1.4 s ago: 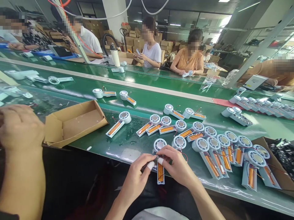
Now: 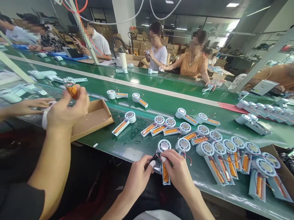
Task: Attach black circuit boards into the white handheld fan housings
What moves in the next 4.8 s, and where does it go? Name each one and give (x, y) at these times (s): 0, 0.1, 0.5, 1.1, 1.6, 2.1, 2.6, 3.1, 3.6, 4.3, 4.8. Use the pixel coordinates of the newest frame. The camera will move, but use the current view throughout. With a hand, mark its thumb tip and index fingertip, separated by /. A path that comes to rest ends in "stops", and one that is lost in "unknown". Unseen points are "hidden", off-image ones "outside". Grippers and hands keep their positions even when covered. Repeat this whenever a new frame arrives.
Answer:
black circuit board: (153, 159) (153, 160) (156, 161) (159, 159) (160, 158) (171, 174) (168, 170) (175, 160) (167, 171) (169, 161) (172, 165)
left hand: (154, 161)/(157, 162) (152, 162)/(156, 162) (152, 164)/(159, 162) (153, 165)/(160, 161) (153, 162)/(161, 162) (164, 161)/(163, 161) (164, 159)/(165, 154) (161, 153)/(161, 155) (162, 157)/(163, 161) (169, 160)/(168, 151) (163, 154)/(164, 154)
right hand: (165, 157)/(159, 158) (165, 157)/(159, 159) (166, 160)/(158, 160) (164, 159)/(160, 162) (164, 157)/(157, 157) (168, 156)/(166, 158) (162, 173)/(162, 166) (171, 159)/(169, 156) (158, 172)/(164, 185) (171, 158)/(172, 176) (171, 171)/(169, 157)

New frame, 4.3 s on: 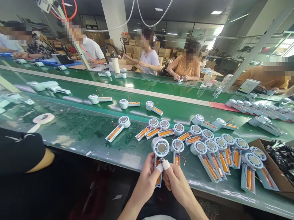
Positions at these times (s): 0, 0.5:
left hand: (162, 162)/(162, 153) (157, 157)/(159, 157)
right hand: (164, 161)/(167, 178) (165, 173)/(163, 160)

